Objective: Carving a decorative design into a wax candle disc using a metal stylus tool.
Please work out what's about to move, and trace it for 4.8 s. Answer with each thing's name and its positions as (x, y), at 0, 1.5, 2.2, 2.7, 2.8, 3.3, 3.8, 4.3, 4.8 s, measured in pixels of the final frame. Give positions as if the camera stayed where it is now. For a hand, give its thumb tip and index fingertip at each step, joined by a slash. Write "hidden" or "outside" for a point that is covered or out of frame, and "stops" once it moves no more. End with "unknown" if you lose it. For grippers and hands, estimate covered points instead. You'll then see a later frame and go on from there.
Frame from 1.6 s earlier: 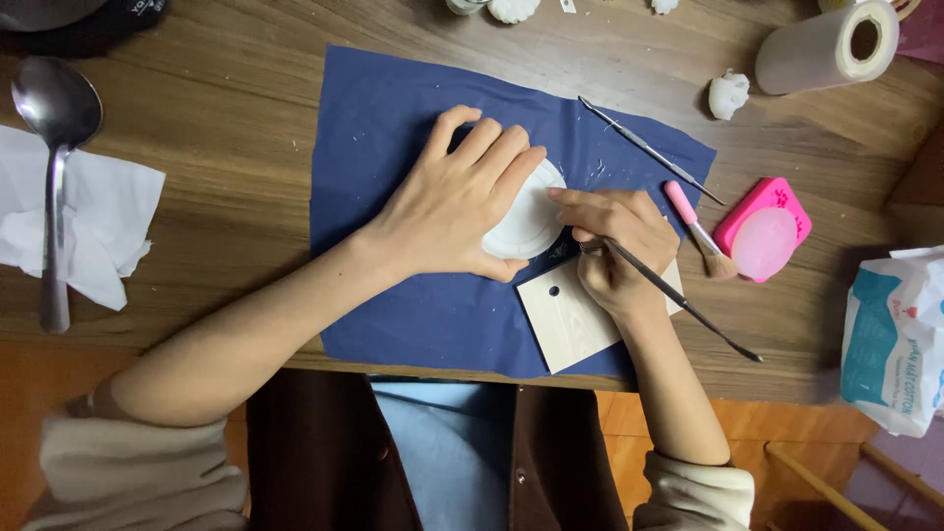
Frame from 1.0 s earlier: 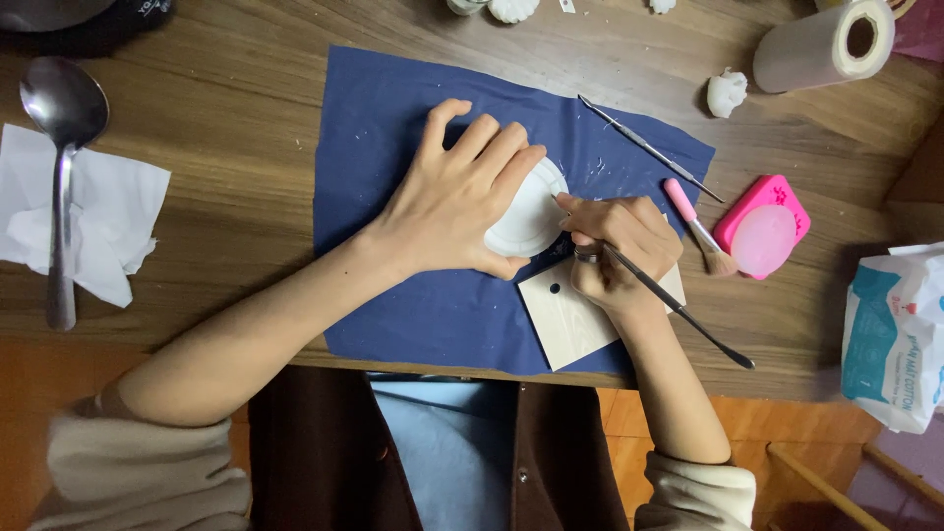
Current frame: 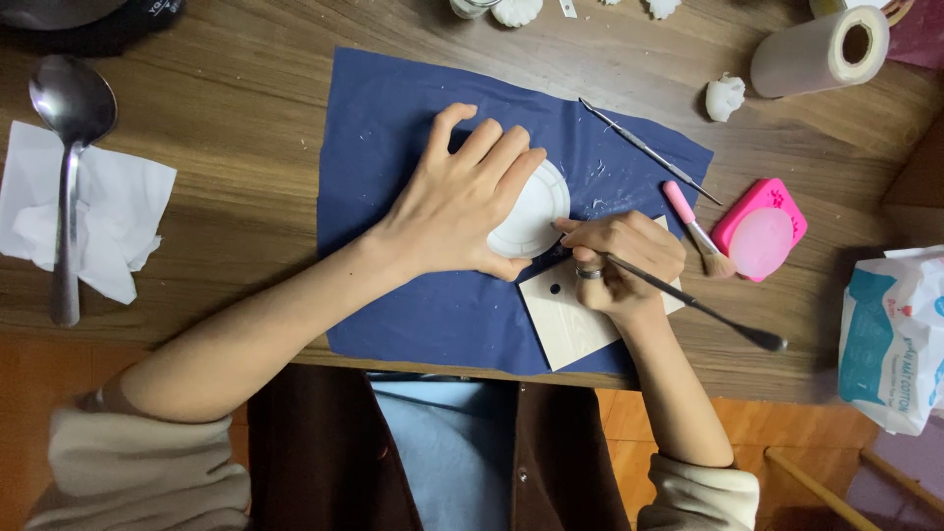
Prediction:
metal stylus with spatula end: (667, 289) (657, 285) (665, 278) (693, 270) (702, 256) (649, 278) (649, 287) (650, 291) (663, 278)
left hand: (540, 255)/(530, 153) (519, 267)/(545, 159) (531, 264)/(539, 159) (525, 260)/(542, 157) (520, 264)/(541, 158) (520, 263)/(541, 158) (519, 264)/(541, 154) (527, 265)/(539, 155) (534, 265)/(532, 157)
right hand: (583, 246)/(567, 249) (586, 227)/(571, 233) (580, 237)/(566, 245) (596, 237)/(574, 229) (611, 224)/(596, 219) (584, 217)/(568, 227) (581, 225)/(564, 237) (576, 243)/(565, 242) (579, 238)/(569, 246)

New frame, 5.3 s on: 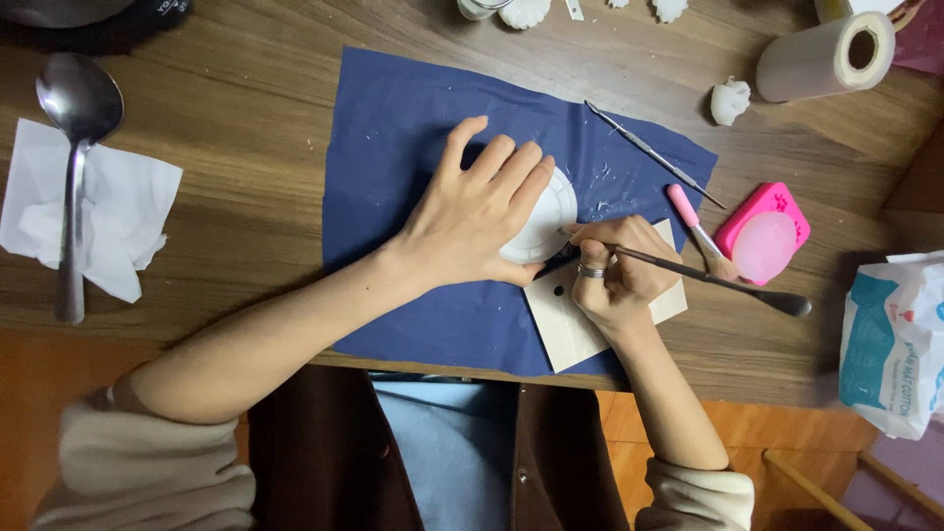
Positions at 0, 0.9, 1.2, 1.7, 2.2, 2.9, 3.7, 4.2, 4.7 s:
white wax disc: (527, 211) (562, 197) (567, 203) (566, 208) (551, 203) (527, 195) stops
metal stylus with spatula end: (683, 270) (754, 213) (763, 220) (845, 229) (752, 258) (696, 241) (643, 326) (670, 308) (651, 309)
left hand: (543, 265)/(540, 159) (598, 235)/(586, 232) (600, 232)/(589, 238) (646, 219)/(683, 197) (550, 266)/(584, 156) (531, 247)/(566, 163) (520, 242)/(556, 162) stops
right hand: (594, 236)/(578, 244) (665, 217)/(625, 228) (683, 216)/(639, 226) (796, 195)/(740, 190) (660, 228)/(634, 222) (607, 220)/(588, 221) (576, 263)/(560, 262) (590, 262)/(569, 257) (578, 261)/(560, 260)

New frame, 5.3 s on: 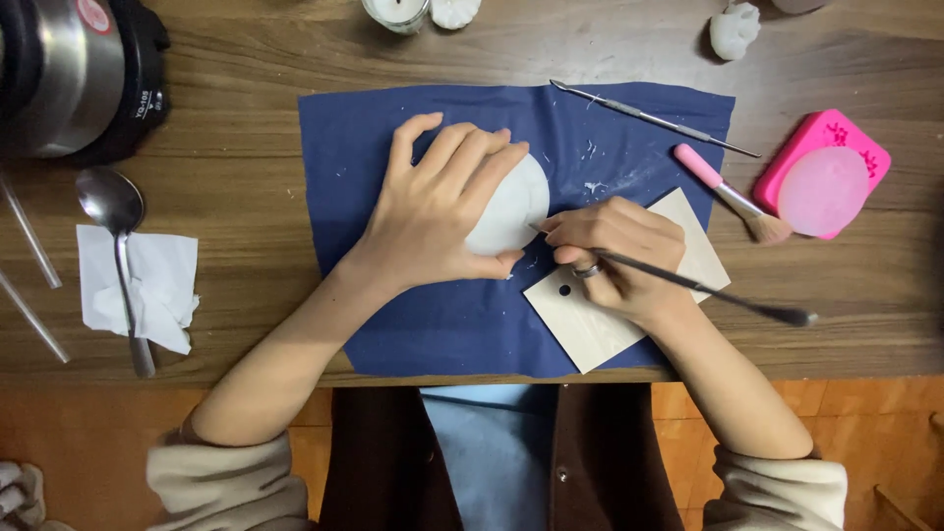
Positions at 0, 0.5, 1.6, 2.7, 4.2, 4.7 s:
white wax disc: (497, 202) (500, 204) (501, 190) (447, 131) (598, 228) (532, 239)
metal stylus with spatula end: (667, 276) (621, 291) (656, 240) (611, 227) (711, 204) (629, 240)
clear round plastic lid: hidden hidden (507, 193) (504, 174) stops
left hand: (511, 242)/(526, 153) (510, 241)/(526, 152) (531, 241)/(517, 131) (384, 98)/(416, 49) (536, 274)/(543, 192) (550, 320)/(554, 168)
right hand: (550, 253)/(542, 246) (532, 259)/(538, 261) (607, 184)/(573, 148) (554, 203)/(562, 156) (646, 192)/(643, 180) (580, 239)/(560, 235)

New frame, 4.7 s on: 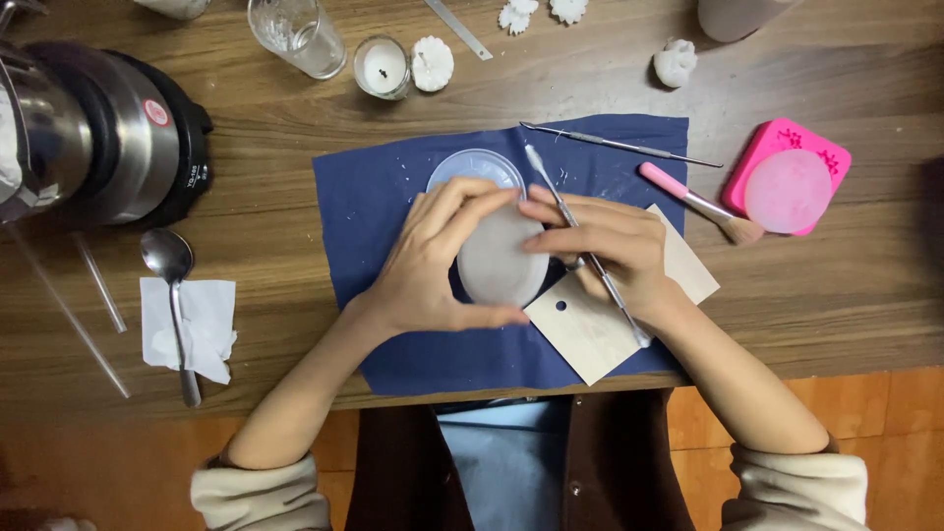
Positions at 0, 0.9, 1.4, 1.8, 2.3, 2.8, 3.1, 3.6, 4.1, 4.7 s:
white wax disc: (503, 254) (470, 199) (475, 204) (479, 204) (474, 203) (480, 203) stops
metal stylus with spatula end: (586, 246) (653, 218) (643, 216) (612, 257) (582, 285) (581, 307) (611, 282) (583, 294) (599, 284) (606, 270)
left hand: (529, 324)/(518, 193) (502, 241)/(478, 155) (503, 246)/(488, 170) (504, 249)/(487, 170) (510, 233)/(480, 167) (515, 241)/(486, 155) (518, 247)/(484, 155) (514, 241)/(484, 154) stops
right hand: (542, 249)/(528, 248) (542, 223)/(545, 213) (529, 234)/(536, 223) (513, 249)/(523, 242) (499, 263)/(504, 251) (503, 261)/(511, 257) (521, 263)/(533, 267) (504, 261)/(512, 259) (516, 261)/(523, 257) (521, 259)/(533, 267)

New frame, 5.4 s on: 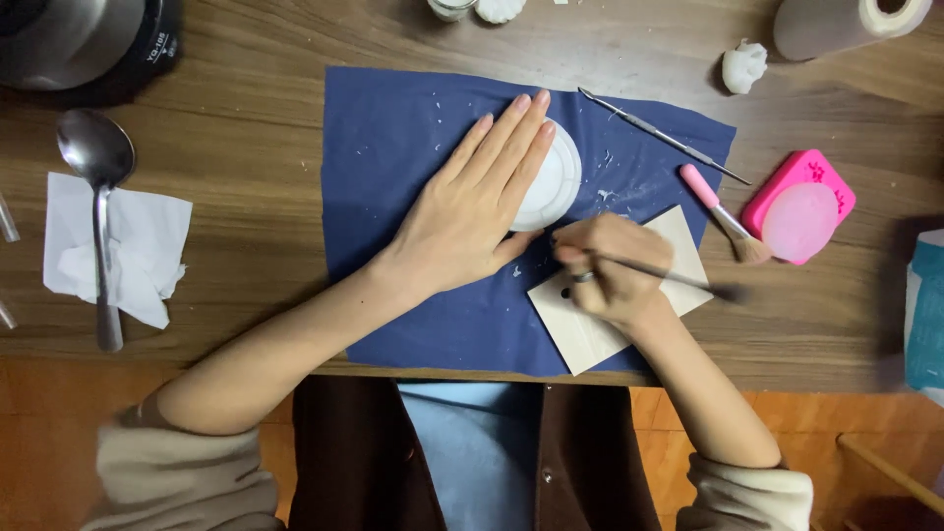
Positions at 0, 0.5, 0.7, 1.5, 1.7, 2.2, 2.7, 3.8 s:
metal stylus with spatula end: (646, 268) (654, 287) (655, 289) (654, 289) (654, 270) (649, 288) (666, 280) (694, 273)
right hand: (573, 246)/(567, 253) (567, 245)/(558, 241) (571, 244)/(563, 244) (573, 244)/(562, 248) (580, 242)/(581, 259) (568, 250)/(557, 246) (578, 249)/(568, 248) (601, 252)/(580, 254)

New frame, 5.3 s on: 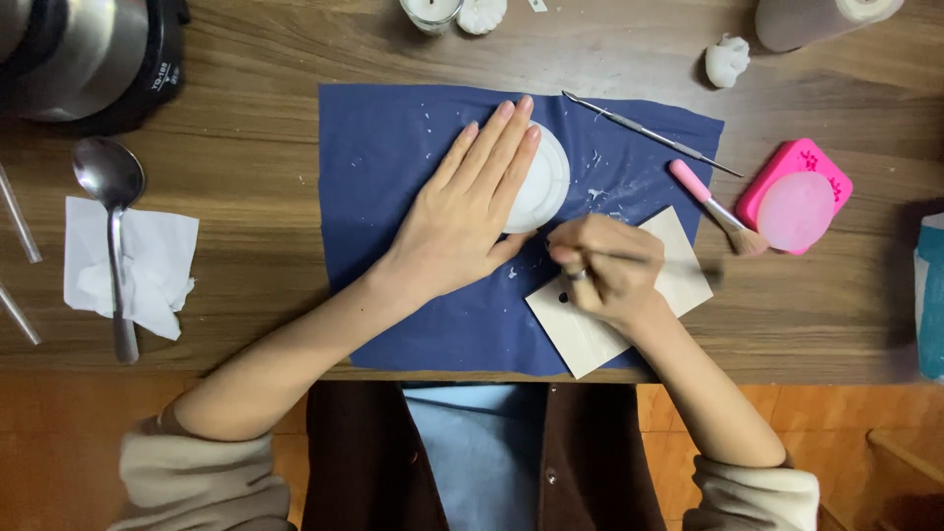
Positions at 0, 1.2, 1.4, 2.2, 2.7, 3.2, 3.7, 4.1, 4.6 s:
metal stylus with spatula end: (631, 258) (665, 284) (644, 291) (642, 285) (625, 265) (632, 289) (636, 295) (639, 294) (638, 283)
right hand: (568, 247)/(587, 266) (579, 251)/(565, 254) (565, 253)/(548, 245) (564, 251)/(549, 243) (570, 247)/(564, 257) (557, 250)/(544, 242) (570, 261)/(559, 269) (563, 251)/(546, 246) (577, 251)/(566, 271)

